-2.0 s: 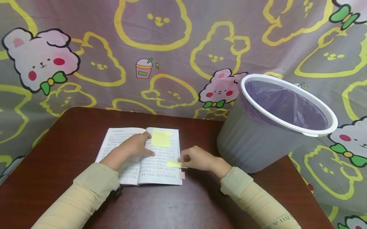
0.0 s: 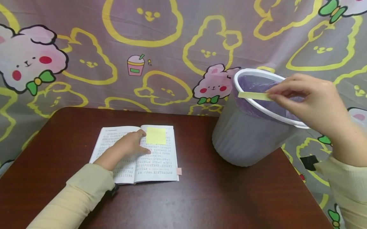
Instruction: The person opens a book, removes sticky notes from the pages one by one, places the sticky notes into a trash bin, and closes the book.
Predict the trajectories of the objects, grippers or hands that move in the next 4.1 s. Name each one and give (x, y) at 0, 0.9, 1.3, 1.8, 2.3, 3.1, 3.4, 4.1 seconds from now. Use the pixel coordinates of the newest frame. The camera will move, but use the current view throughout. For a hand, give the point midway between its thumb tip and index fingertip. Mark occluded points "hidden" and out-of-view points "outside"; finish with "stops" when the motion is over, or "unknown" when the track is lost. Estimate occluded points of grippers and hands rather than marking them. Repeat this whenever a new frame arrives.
narrow yellow sticky strip: (256, 96) (277, 109) hidden hidden hidden hidden hidden hidden
right hand: (272, 98) (283, 107) (281, 106) (275, 84) (218, 89) (156, 141) (155, 144) (157, 138)

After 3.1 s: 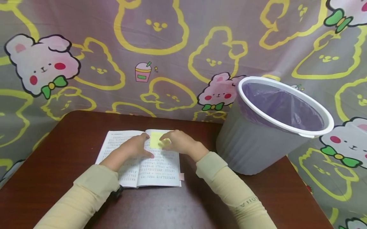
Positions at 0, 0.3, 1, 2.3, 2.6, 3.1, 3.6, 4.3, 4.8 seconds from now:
square yellow sticky note: (159, 141) (159, 140) (159, 139) (163, 132) (164, 131) (166, 130) (170, 127) (178, 124) (179, 126)
right hand: (161, 145) (160, 148) (162, 143) (170, 133) (172, 132) (174, 131) (178, 130) (185, 127) (185, 129)

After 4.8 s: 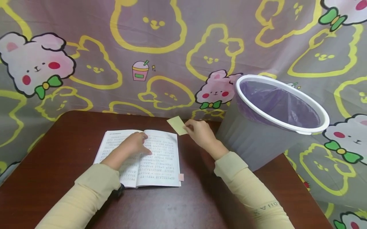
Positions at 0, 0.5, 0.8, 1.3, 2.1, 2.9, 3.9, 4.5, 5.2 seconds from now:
square yellow sticky note: (178, 125) (180, 124) (188, 116) (232, 89) (271, 104) hidden hidden hidden hidden
narrow pink sticky strip: (181, 177) (181, 177) (181, 177) (181, 177) (181, 177) (181, 177) (179, 168) (171, 159) (161, 160)
left hand: (148, 146) (148, 146) (148, 145) (148, 145) (149, 146) (150, 148) (147, 138) (149, 132) (138, 142)
right hand: (184, 127) (188, 126) (200, 119) (248, 99) (284, 108) unknown

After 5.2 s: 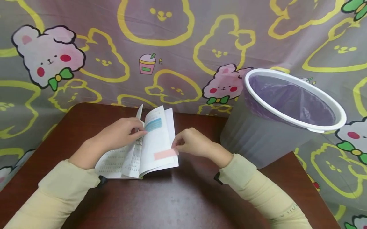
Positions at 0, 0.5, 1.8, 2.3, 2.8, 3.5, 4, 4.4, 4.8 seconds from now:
narrow pink sticky strip: (166, 154) (171, 160) (176, 166) (176, 167) (176, 168) (176, 168) (176, 168) (176, 169) (181, 161)
right hand: (173, 151) (178, 158) (181, 167) (182, 168) (183, 170) (183, 171) (183, 170) (184, 170) (190, 161)

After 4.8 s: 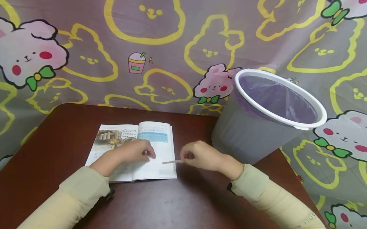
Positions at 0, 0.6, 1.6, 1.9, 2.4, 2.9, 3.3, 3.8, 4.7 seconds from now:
green paperback book: (135, 152) (135, 152) (135, 152) (136, 151) (126, 149) (113, 149) (111, 150) (112, 152) (125, 156)
narrow pink sticky strip: (174, 162) (220, 119) hidden hidden hidden hidden hidden hidden hidden
left hand: (151, 159) (151, 160) (151, 158) (151, 152) (134, 136) (104, 130) (101, 144) (92, 153) (105, 157)
right hand: (183, 162) (235, 117) (279, 103) (277, 97) (224, 108) (169, 133) (149, 141) (138, 144) (145, 139)

